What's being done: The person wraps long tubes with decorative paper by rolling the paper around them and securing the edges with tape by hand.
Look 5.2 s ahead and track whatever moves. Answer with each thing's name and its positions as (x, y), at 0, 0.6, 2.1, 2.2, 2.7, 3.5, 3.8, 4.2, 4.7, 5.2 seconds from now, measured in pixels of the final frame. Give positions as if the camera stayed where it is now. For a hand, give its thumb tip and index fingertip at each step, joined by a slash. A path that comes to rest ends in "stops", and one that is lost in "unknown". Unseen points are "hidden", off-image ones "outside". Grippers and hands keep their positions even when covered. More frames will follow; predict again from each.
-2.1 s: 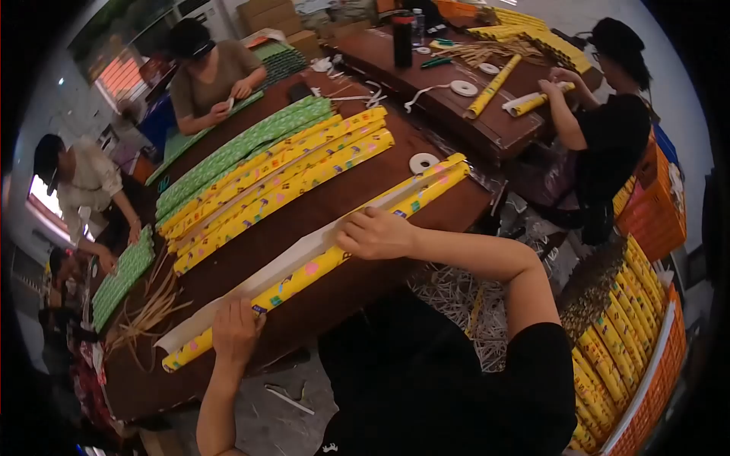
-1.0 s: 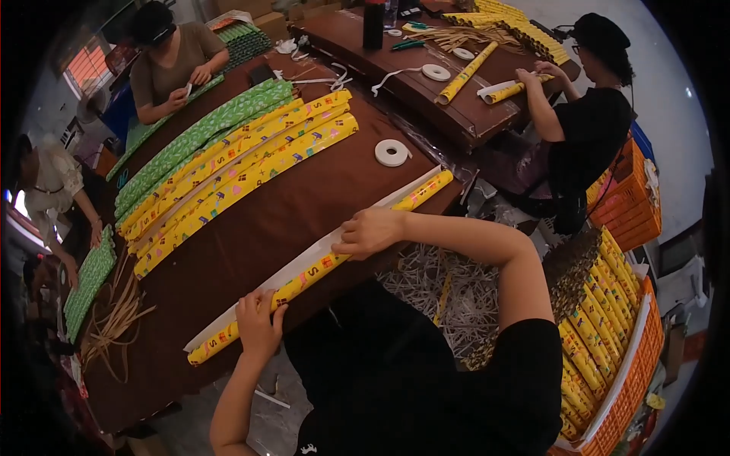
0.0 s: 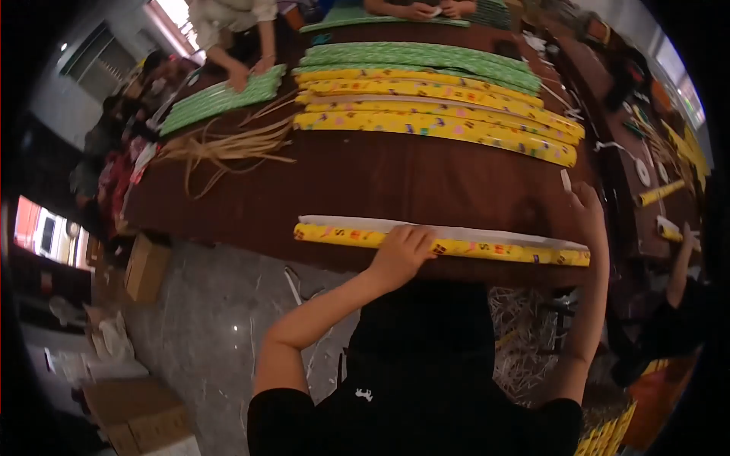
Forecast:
tube in yellow patterned wrapping paper: (456, 246) (448, 247) (468, 246) (466, 245) (467, 229) (477, 232) (471, 242) (460, 244) (463, 247) (456, 248)
white tape roll: (567, 181) (381, 201) (404, 174) (404, 174) (404, 174) (404, 174) (404, 174) (404, 174) (403, 172) (388, 173)
left hand: (431, 255)/(434, 233) (430, 258)/(431, 233) (390, 245)/(398, 228) (379, 240)/(387, 224) (386, 224)/(394, 210) (401, 232)/(407, 219) (434, 255)/(439, 228) (437, 255)/(444, 232) stops
right hand: (567, 192)/(567, 193) (389, 169)/(362, 195) (522, 263)/(533, 248) (521, 257)/(532, 244) (522, 243)/(532, 230) (526, 241)/(539, 227) (539, 251)/(547, 235) (523, 229)/(536, 217) (395, 189)/(411, 169) (391, 188)/(395, 182)

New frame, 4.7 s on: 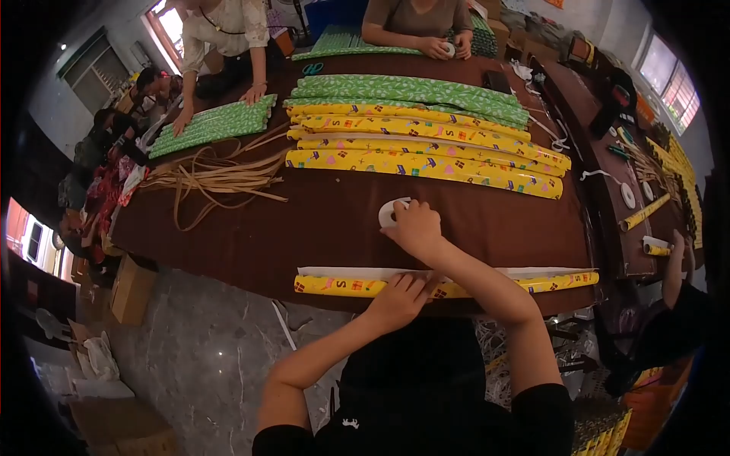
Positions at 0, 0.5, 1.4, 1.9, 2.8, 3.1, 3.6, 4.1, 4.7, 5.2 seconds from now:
white tape roll: (395, 214) (381, 218) (352, 265) (361, 262) (360, 275) (371, 273) (372, 276) (375, 269) (371, 267) (372, 263)
left hand: (427, 300)/(433, 279) (426, 299)/(430, 277) (428, 304)/(430, 283) (396, 297)/(387, 292) (314, 287)/(311, 285) (314, 279)/(310, 279) (308, 273)/(304, 274) (303, 268)/(299, 268) stops
right hand: (386, 232)/(403, 212) (384, 233)/(388, 226) (361, 258)/(354, 263) (365, 242)/(348, 259) (358, 292)/(364, 289) (358, 296)/(366, 280) (369, 296)/(354, 279) (369, 284)/(368, 278) (370, 281)/(366, 272) (369, 277)/(377, 271)

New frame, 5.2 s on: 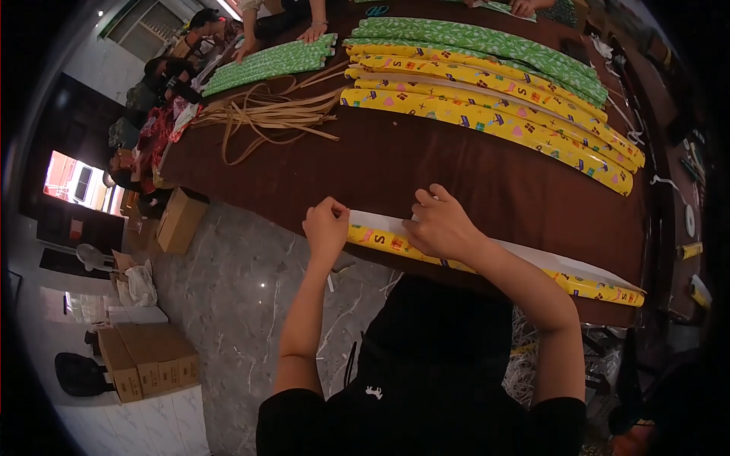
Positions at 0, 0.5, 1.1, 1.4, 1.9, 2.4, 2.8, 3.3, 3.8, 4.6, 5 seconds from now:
tube in yellow patterned wrapping paper: (493, 267) (491, 265) (481, 265) (482, 265) (495, 265) (502, 268) (499, 266) (512, 266) (521, 270) (523, 272) (511, 270)
white tape roll: (417, 219) (418, 218) (419, 215) (441, 223) (542, 254) (525, 252) (523, 251) (521, 251) (596, 271) stops
left hand: (345, 210)/(340, 212) (333, 208)/(327, 204) (401, 241)/(399, 229) (404, 242)/(403, 227) (404, 244)/(404, 227) (403, 243)/(403, 228) (432, 250)/(427, 233) (500, 270)/(504, 251) (504, 269)/(503, 248) (503, 269)/(503, 247) (504, 281)/(508, 254)
right hand: (412, 233)/(421, 228) (412, 233)/(419, 226) (407, 233)/(409, 222) (427, 231)/(432, 206) (524, 250)/(542, 235) (517, 246)/(531, 233) (525, 242)/(528, 232) (516, 247)/(531, 234) (578, 265)/(601, 254) (588, 260)/(609, 254) (587, 259)/(608, 255)

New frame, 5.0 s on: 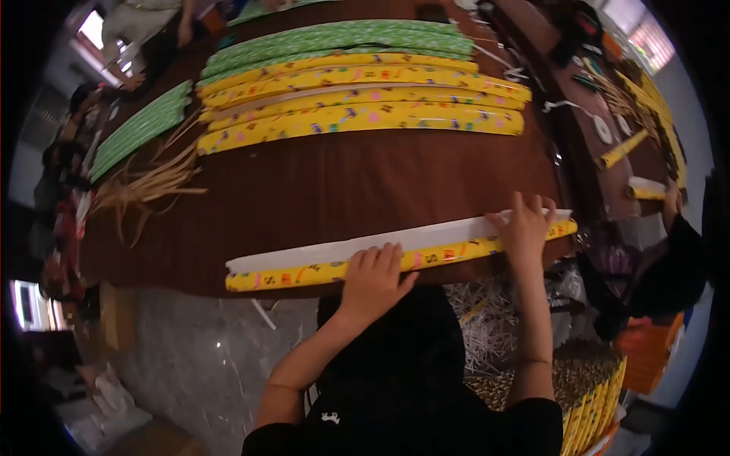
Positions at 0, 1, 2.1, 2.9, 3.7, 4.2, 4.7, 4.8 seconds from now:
tube in yellow patterned wrapping paper: (411, 258) (379, 265) (396, 266) (411, 260) (426, 258) (429, 259) (403, 259) (405, 264)
white tape roll: (509, 219) (440, 234) (522, 232) (516, 224) (547, 222) (543, 220) (542, 219) (549, 221)
left hand: (408, 272)/(399, 245) (329, 282)/(323, 251) (423, 254)/(414, 235) (429, 257)/(420, 236) (498, 249)/(491, 227) (497, 248)/(492, 225) (519, 217)/(520, 203) (519, 219)/(521, 206)
right hand: (493, 213)/(514, 202) (429, 228)/(448, 216) (501, 233)/(522, 218) (499, 218)/(520, 202) (530, 224)/(548, 211) (528, 214)/(546, 203) (532, 223)/(545, 206) (539, 226)/(550, 209)

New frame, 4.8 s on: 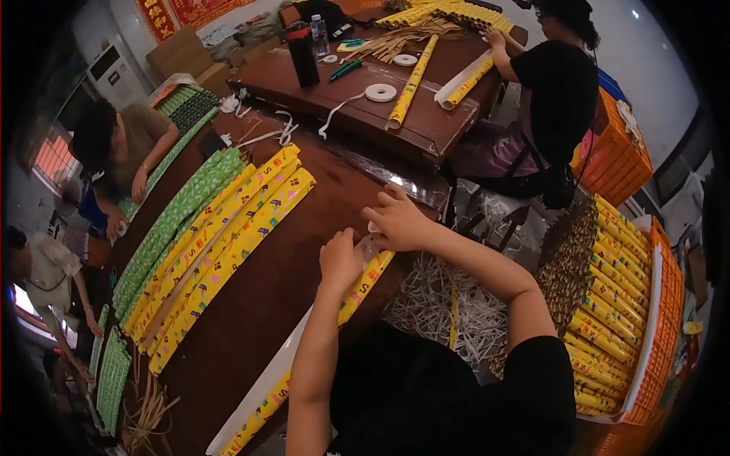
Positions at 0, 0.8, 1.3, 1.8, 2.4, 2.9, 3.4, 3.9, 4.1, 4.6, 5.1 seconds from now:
tube in yellow patterned wrapping paper: (303, 358) (309, 352) (310, 354) (308, 356) (302, 358) (301, 364) (287, 359) (289, 358) (289, 354) (285, 368) (312, 347)
white tape roll: (376, 227) (386, 214) (392, 206) (380, 209) (328, 190) (341, 196) stops
left hand: (359, 247)/(352, 236) (364, 239)/(360, 237) (363, 238)/(360, 239) (361, 239)/(359, 237) (363, 240)/(360, 237) (314, 207)/(325, 205) (310, 359)/(294, 338) (280, 392)/(254, 385) (274, 393)/(252, 386) (274, 395)/(256, 388) (280, 404)/(264, 396)
right hand: (376, 237)/(369, 217) (374, 238)/(371, 233) (375, 237)/(376, 231) (377, 224)/(364, 198) (321, 217)/(324, 176) (342, 312)/(336, 294) (343, 307)/(331, 295) (375, 266)/(364, 253) (380, 262)/(367, 246) (280, 381)/(267, 364) (310, 361)/(298, 352)

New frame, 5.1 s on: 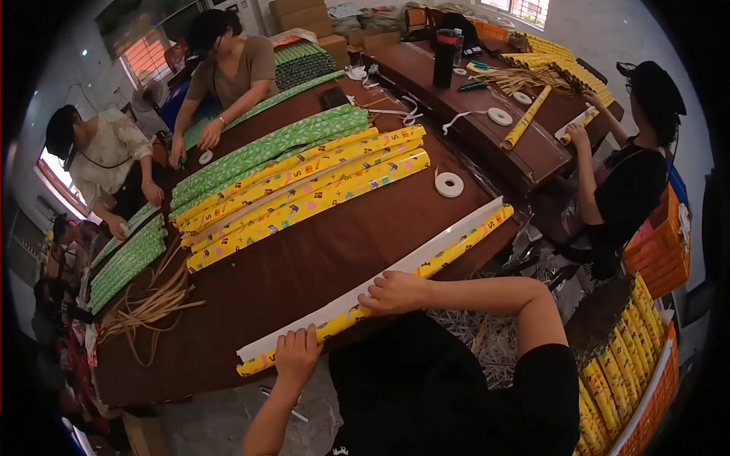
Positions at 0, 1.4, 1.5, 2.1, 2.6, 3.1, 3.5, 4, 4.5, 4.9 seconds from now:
tube in yellow patterned wrapping paper: (382, 296) (393, 284) (399, 281) (408, 286) (383, 298) (376, 298) (399, 287) (400, 288) (371, 306) (370, 305)
left hand: (318, 342)/(310, 326) (324, 339)/(317, 323) (323, 338)/(317, 322) (315, 342)/(309, 320) (304, 330)/(305, 319) (328, 332)/(322, 316) (330, 336)/(325, 312) (329, 335)/(321, 318) (332, 337)/(318, 322) (249, 347)/(230, 345)
right hand: (373, 309)/(368, 296) (393, 312)/(388, 290) (405, 299)/(398, 276) (416, 279)/(418, 272) (418, 286)/(416, 276) (422, 285)/(413, 268) (416, 290)/(412, 273) (417, 293)/(409, 273) (259, 345)/(253, 337) (258, 346)/(254, 341)

